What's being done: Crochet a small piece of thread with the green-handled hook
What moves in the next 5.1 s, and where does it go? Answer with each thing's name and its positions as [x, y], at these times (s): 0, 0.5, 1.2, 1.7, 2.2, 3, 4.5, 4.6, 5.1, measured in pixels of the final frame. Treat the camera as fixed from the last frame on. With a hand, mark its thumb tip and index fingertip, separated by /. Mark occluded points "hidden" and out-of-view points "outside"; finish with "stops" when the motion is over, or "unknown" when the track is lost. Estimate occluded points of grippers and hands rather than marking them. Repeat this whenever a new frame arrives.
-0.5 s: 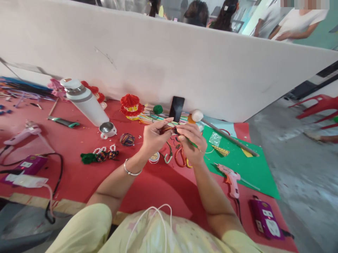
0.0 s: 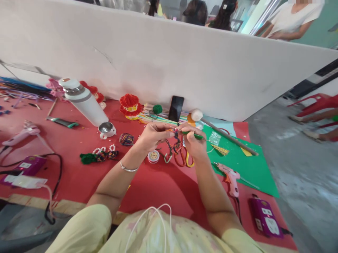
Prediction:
green-handled crochet hook: [192, 135] [195, 139] [196, 139] [200, 142] [191, 143] [193, 134] [202, 140] stops
right hand: [188, 134]/[182, 130] [187, 137]/[180, 134] [185, 139]/[180, 135] [185, 145]/[182, 139] [178, 140]/[176, 134] [190, 134]/[183, 130] [191, 139]/[184, 137] stops

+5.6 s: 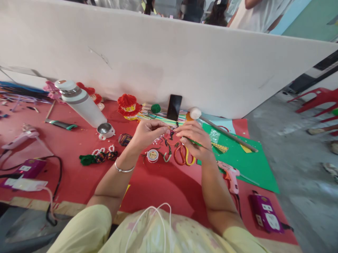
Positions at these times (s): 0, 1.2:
left hand: [169, 128]/[171, 131] [172, 130]/[173, 122]

